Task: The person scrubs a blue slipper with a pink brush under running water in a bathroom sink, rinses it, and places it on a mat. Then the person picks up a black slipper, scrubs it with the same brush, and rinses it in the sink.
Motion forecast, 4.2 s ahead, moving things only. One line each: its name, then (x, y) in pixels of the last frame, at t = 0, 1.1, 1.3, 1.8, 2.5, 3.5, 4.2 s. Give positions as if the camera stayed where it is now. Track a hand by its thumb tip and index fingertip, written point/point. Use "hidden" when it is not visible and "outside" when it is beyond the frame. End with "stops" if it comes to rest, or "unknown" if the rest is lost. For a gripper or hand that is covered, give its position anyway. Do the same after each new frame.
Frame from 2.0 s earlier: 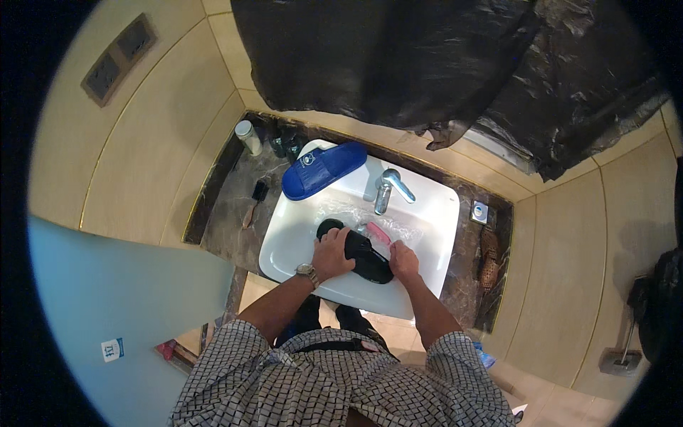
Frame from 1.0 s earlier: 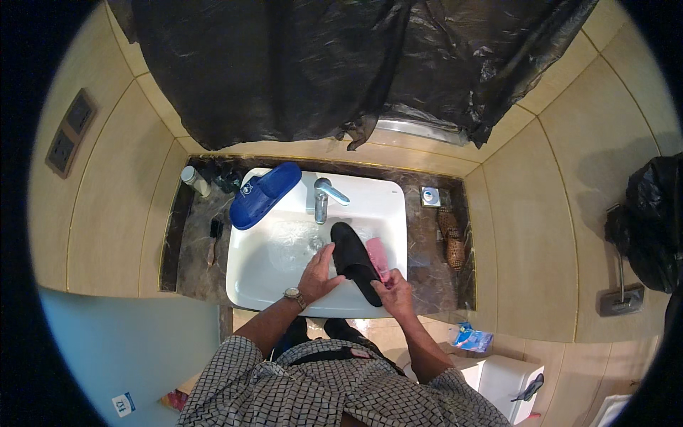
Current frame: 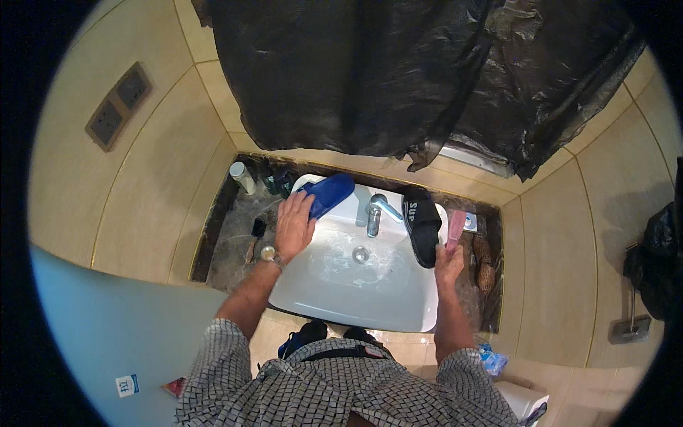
blue slipper: (320, 199) (333, 253) (347, 266) (351, 273) (347, 277) (344, 278) (345, 269)
pink scrub brush: (455, 228) (389, 266) (394, 262) (371, 269) (364, 270) (355, 275) (363, 269)
left hand: (315, 221)/(311, 197) (351, 251)/(344, 255) (351, 254)/(350, 262) (360, 266)/(360, 270) (348, 281)/(349, 271) (350, 261)/(354, 266) (346, 290)/(347, 257)
right hand: (439, 248)/(448, 250) (390, 277)/(401, 266) (385, 274)/(394, 264) (375, 287)/(380, 278) (369, 285)/(371, 283) (363, 288)/(363, 280) (367, 282)/(369, 278)

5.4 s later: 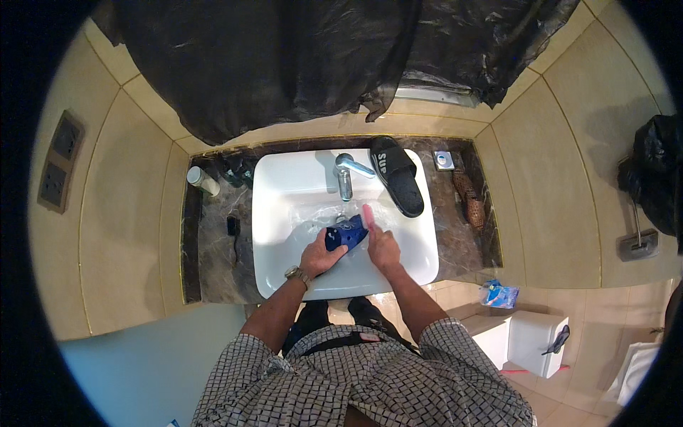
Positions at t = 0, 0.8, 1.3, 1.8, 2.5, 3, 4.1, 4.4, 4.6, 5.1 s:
blue slipper: (339, 236) (327, 239) (327, 230) (327, 232) (333, 237) (329, 248) (329, 251) stops
pink scrub brush: (368, 218) (361, 218) (329, 231) (326, 245) (332, 234) (359, 227) (368, 231) (373, 253) (368, 254) (365, 240)
left hand: (345, 248)/(322, 230) (333, 240)/(316, 234) (327, 245)/(325, 240) (329, 258)/(325, 246) (330, 264)/(324, 255) (317, 271)/(316, 256) (334, 263)/(322, 259) (336, 271)/(328, 259) (334, 272)/(328, 264) (334, 271)/(331, 267)
right hand: (369, 235)/(369, 224) (366, 226)/(364, 222) (339, 252)/(338, 238) (341, 262)/(336, 244) (348, 254)/(342, 235) (366, 246)/(364, 235) (372, 243)/(370, 235) (384, 262)/(380, 259) (381, 263)/(369, 251) (378, 252)/(366, 233)

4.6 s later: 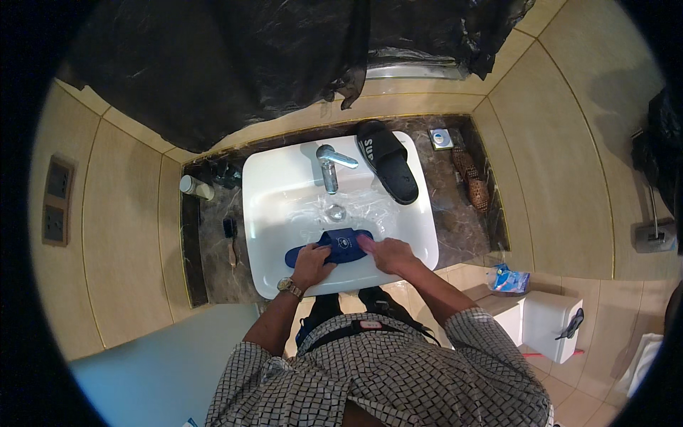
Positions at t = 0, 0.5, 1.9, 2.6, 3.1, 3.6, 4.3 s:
blue slipper: (331, 249) (329, 248) (331, 252) (335, 251) (335, 250) (346, 250) (335, 259)
pink scrub brush: (366, 244) (364, 229) (375, 249) (355, 246) (350, 247) (363, 228) (349, 242)
left hand: (333, 265)/(326, 257) (333, 264)/(330, 259) (349, 249)/(333, 231) (348, 260)/(322, 230) (347, 261)/(321, 231) (353, 261)/(346, 230) (345, 260)/(335, 247)
right hand: (379, 254)/(367, 242) (377, 241)/(364, 223) (386, 261)/(379, 255) (369, 254)/(365, 252) (367, 254)/(361, 247) (366, 244)/(365, 238) (365, 253)/(347, 236)

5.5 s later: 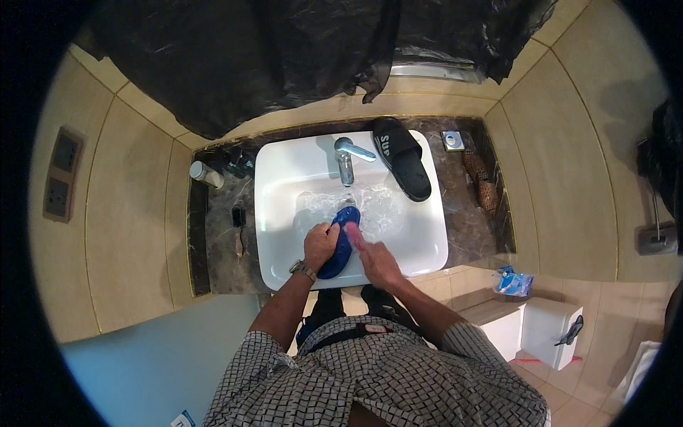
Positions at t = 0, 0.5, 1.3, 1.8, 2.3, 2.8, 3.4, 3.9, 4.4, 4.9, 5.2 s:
blue slipper: (338, 243) (338, 241) (332, 231) (336, 231) (346, 233) (346, 234) (339, 227) (338, 225) (334, 230) stops
pink scrub brush: (354, 236) (351, 245) (354, 240) (350, 226) (358, 214) (358, 215) (350, 202) (339, 241) (368, 210) (346, 208) (332, 226)
left hand: (338, 226)/(331, 234) (336, 225)/(331, 230) (319, 212)/(317, 225) (323, 219)/(322, 228) (338, 220)/(333, 230) (337, 223)/(333, 230) (349, 244)/(326, 218) (338, 257)/(324, 230) (323, 246)/(310, 233) (320, 241)/(319, 233) (321, 243)/(320, 235)
right hand: (363, 253)/(362, 248) (362, 260)/(359, 254) (369, 256)/(364, 246) (360, 244)/(358, 235) (366, 229)/(368, 224) (367, 231)/(365, 218) (352, 217)/(354, 211) (353, 259)/(345, 238) (366, 223)/(366, 208) (347, 227)/(347, 219) (344, 244)/(343, 234)

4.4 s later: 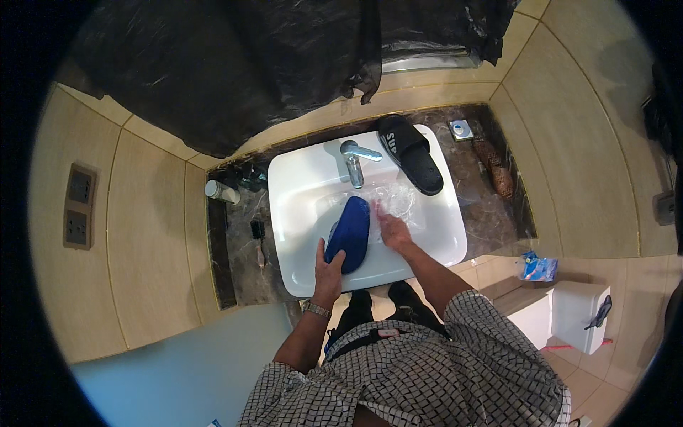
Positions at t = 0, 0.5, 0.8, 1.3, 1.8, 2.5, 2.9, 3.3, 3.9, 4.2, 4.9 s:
pink scrub brush: (380, 210) (358, 212) (347, 231) (360, 222) (359, 229) (339, 246) (341, 244) (387, 199) (348, 235) (358, 252) (382, 219)
left hand: (340, 251)/(326, 240) (336, 247)/(335, 240) (338, 249)/(337, 241) (333, 249)/(333, 244) (332, 251)/(332, 245) (332, 251)/(334, 244) (334, 250)/(335, 244) (332, 249)/(332, 242) (325, 237)/(348, 233) (326, 224)/(348, 222) (340, 232)/(344, 226)
right hand: (381, 224)/(378, 209) (361, 230)/(361, 222) (361, 247)/(358, 237) (370, 238)/(368, 232) (373, 243)/(366, 232) (356, 261)/(354, 254) (359, 255)/(356, 247) (392, 220)/(382, 200) (360, 261)/(356, 246) (370, 278)/(364, 253) (388, 242)/(382, 222)

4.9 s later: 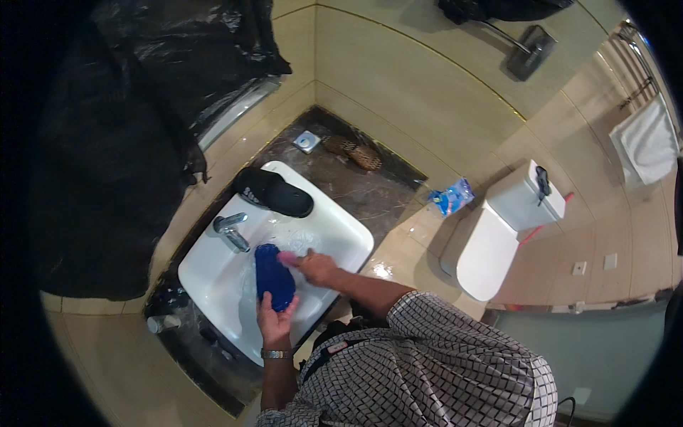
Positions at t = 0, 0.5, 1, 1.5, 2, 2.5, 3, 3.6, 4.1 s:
blue slipper: (274, 278) (270, 279) (275, 276) (275, 286) (272, 288) (255, 275) (219, 274) (215, 275) (240, 272)
pink scrub brush: (289, 259) (279, 267) (272, 278) (286, 244) (281, 253) (274, 266) (264, 284) stops
left hand: (265, 292)/(266, 285) (278, 300)/(257, 289) (286, 302)/(267, 290) (286, 312)/(267, 298) (278, 325)/(263, 307) (273, 321)/(238, 306) (213, 306)/(196, 291) (231, 310)/(193, 295) (268, 289)/(224, 275)
right hand: (307, 274)/(291, 261) (293, 279)/(282, 270) (297, 283)/(269, 272) (301, 255)/(287, 243) (287, 252)/(291, 246) (265, 244)/(263, 236) (218, 252)/(213, 227) (219, 265)/(214, 239) (248, 254)/(247, 238)

